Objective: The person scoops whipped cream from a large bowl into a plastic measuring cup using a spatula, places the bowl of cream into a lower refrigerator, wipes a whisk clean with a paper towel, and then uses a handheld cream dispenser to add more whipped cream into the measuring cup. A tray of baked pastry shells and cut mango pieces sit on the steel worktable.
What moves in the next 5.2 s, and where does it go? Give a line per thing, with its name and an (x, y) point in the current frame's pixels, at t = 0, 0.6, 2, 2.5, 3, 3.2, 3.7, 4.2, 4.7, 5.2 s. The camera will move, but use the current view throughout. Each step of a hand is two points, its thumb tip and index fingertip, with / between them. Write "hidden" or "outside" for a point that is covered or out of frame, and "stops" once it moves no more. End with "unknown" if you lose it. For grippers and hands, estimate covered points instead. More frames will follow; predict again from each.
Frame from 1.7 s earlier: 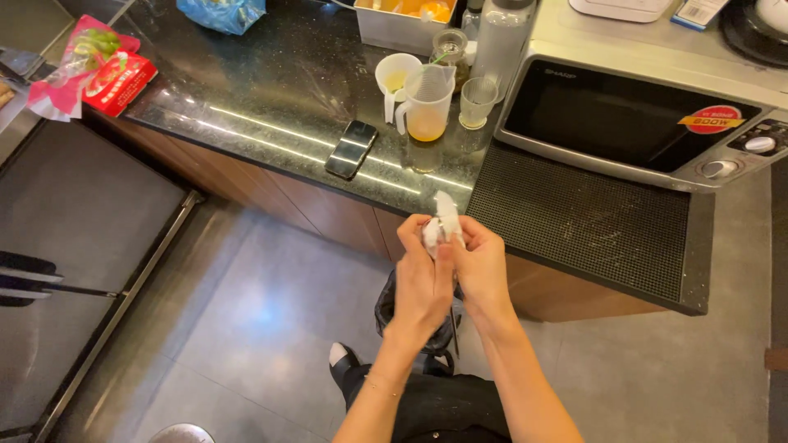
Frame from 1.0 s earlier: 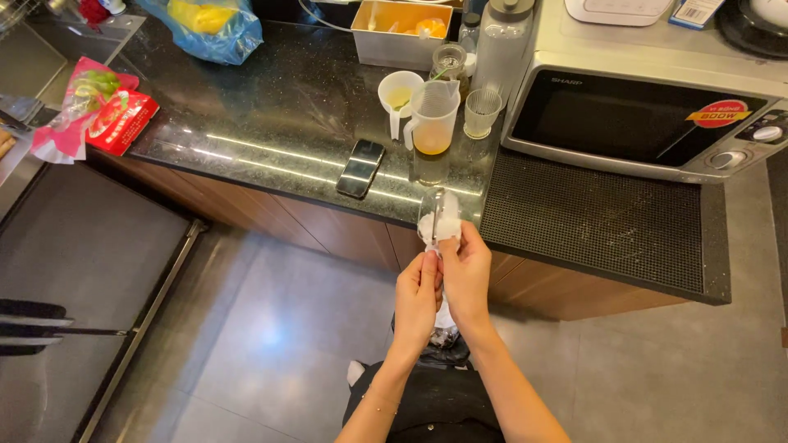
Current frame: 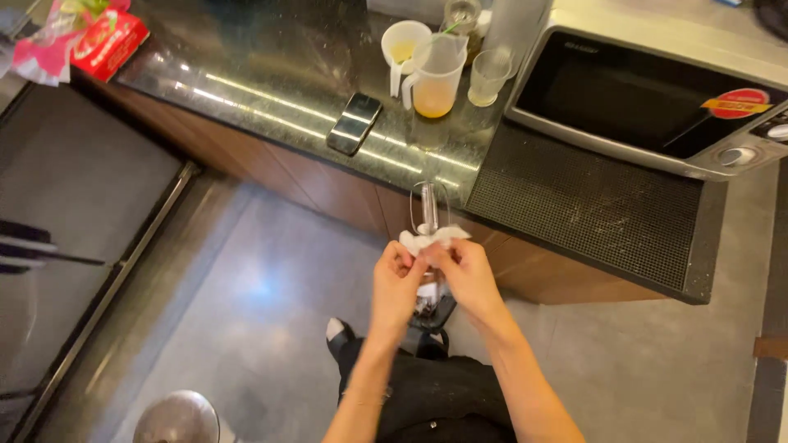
metal whisk beater: (430, 226) (324, 235) hidden outside outside stops
white paper towel: (433, 239) (430, 331) hidden hidden hidden hidden hidden hidden hidden hidden
left hand: (427, 258)/(414, 257) (306, 198)/(301, 202) outside outside outside outside outside outside outside outside
right hand: (436, 247)/(430, 259) (433, 321)/(439, 334) outside outside outside outside outside outside outside outside

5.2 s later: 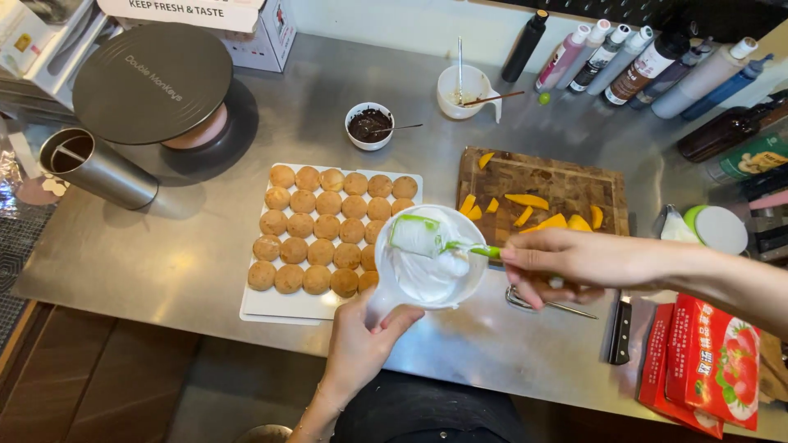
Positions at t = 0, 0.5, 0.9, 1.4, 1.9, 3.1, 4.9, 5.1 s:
plastic measuring cup of whipped cream: (430, 257) (369, 221) (413, 220) (364, 207) (423, 214) (492, 272) hidden hidden
green spatula: (456, 245) (492, 260) (472, 203) (509, 226) (523, 246) (575, 152) stops
left hand: (421, 311)/(402, 304) (380, 268)/(366, 291) (419, 263)/(399, 289) (381, 254)/(367, 281) (428, 262)/(415, 284) (471, 317)/(457, 309) unknown
right hand: (508, 268)/(522, 289) (557, 277)/(578, 267) (518, 241)/(522, 199) (556, 261)/(556, 231) (578, 276)/(568, 250) (567, 241)/(572, 254) outside outside

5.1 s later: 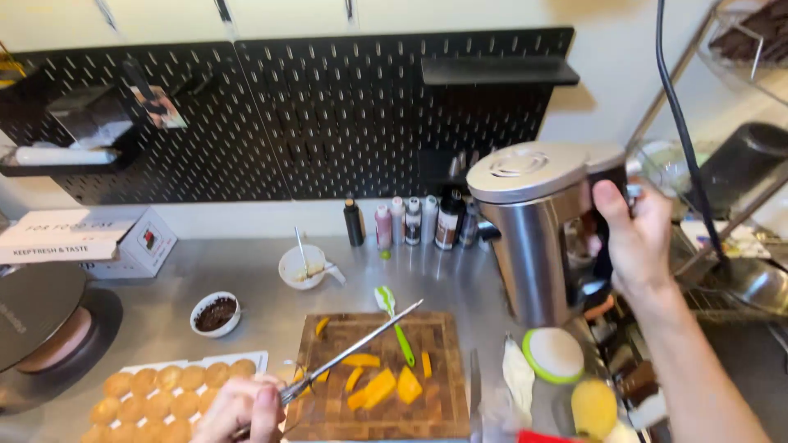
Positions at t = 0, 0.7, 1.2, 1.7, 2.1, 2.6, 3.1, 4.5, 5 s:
metal whisk beater: hidden outside (308, 386) (375, 426) (367, 420) (361, 399) (360, 412) (355, 394) (355, 399)
plastic measuring cup of whipped cream: hidden outside outside outside (347, 442) (344, 420) (342, 419) (348, 424) (342, 427)
black and silver hand mixer: (548, 228) (535, 412) (469, 442) (470, 437) (445, 439) (426, 395) (427, 405) (421, 395) (420, 399)
right hand: (574, 196)/(574, 178) outside/(552, 427) outside/(519, 415) (504, 434)/(508, 388) (481, 415)/(470, 383) (440, 343)/(448, 338) (416, 407)/(417, 336) (418, 379)/(424, 331) (426, 397)/(425, 335)

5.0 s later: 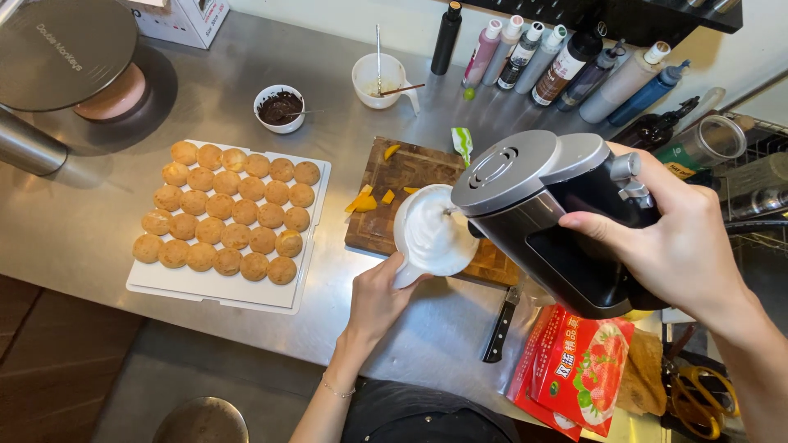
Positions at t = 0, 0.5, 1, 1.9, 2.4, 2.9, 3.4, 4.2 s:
metal whisk beater: (449, 212) (439, 234) (444, 213) (444, 221) (431, 234) (434, 226) (438, 198) (445, 198)
plastic measuring cup of whipped cream: (436, 231) (430, 226) (436, 232) (422, 218) (421, 224) (421, 220) (421, 218) (428, 217)
black and silver hand mixer: (557, 221) (550, 247) (556, 227) (552, 236) (541, 245) (543, 242) (541, 221) (555, 226)
left hand: (429, 277)/(414, 261) (421, 270)/(410, 261) (436, 276)/(420, 258) (424, 262)/(407, 247) (421, 271)/(405, 255) (420, 264)/(403, 250) (409, 265)/(396, 261) (414, 263)/(399, 256)
right hand: (568, 221)/(591, 157) (568, 248)/(583, 182) (574, 225)/(596, 162) (558, 226)/(579, 168) (558, 249)/(576, 176) (563, 240)/(583, 179) (556, 219)/(583, 165) (570, 225)/(599, 170)

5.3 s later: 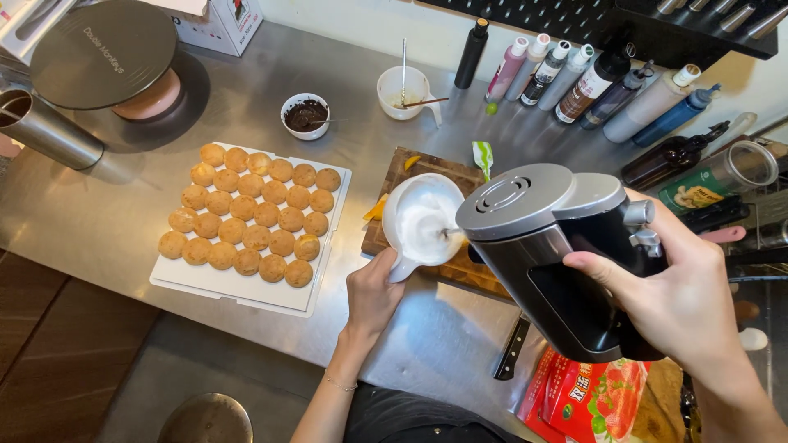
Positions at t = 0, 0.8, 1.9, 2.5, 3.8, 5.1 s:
metal whisk beater: (449, 231) (446, 233) (427, 230) (442, 229) (451, 233) (451, 236)
plastic measuring cup of whipped cream: (424, 220) (435, 224) (419, 225) (434, 231) (433, 237) (429, 230)
black and silver hand mixer: (560, 256) (560, 264) (539, 259) (553, 266) (552, 271) (560, 275)
right hand: (571, 258)/(598, 195) (576, 269)/(602, 203) (560, 265)/(582, 209) (572, 276)/(604, 216) (560, 287)/(592, 223) (570, 281)/(598, 230)

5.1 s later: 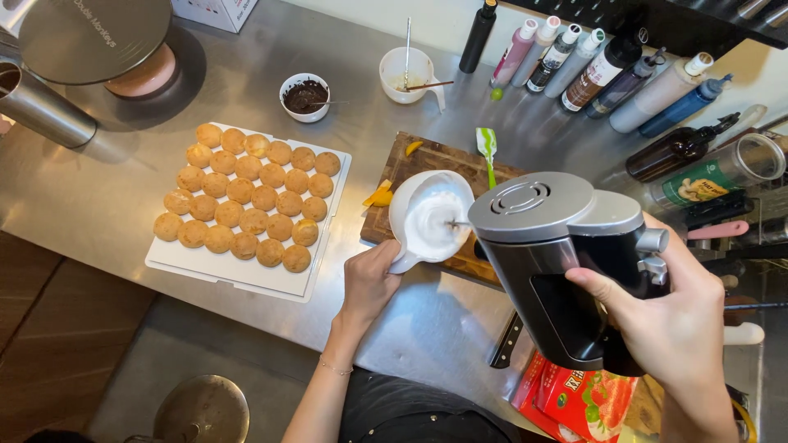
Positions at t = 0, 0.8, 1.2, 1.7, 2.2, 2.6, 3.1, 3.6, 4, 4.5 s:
metal whisk beater: (456, 223) (448, 231) (460, 223) (449, 235) (437, 222) (438, 225) (442, 231) (457, 223) (455, 213) (443, 227)
black and silver hand mixer: (566, 265) (556, 270) (565, 264) (554, 273) (541, 265) (540, 273) (543, 283) (565, 275) (556, 266) (544, 277)
left hand: (401, 260)/(392, 257) (406, 262)/(399, 255) (413, 267)/(400, 259) (415, 268)/(400, 261) (406, 257)/(393, 256) (396, 258)/(392, 250) (400, 261)/(396, 257) (408, 266)/(397, 263) (398, 266)/(392, 261) (402, 261)/(393, 258)
right hand: (576, 271)/(607, 219) (568, 286)/(597, 216) (579, 263)/(604, 210) (566, 278)/(591, 215) (554, 278)/(586, 215) (556, 279)/(592, 223) (560, 295)/(587, 241) (579, 286)/(607, 237) (566, 279)/(601, 227) (556, 284)/(587, 230)

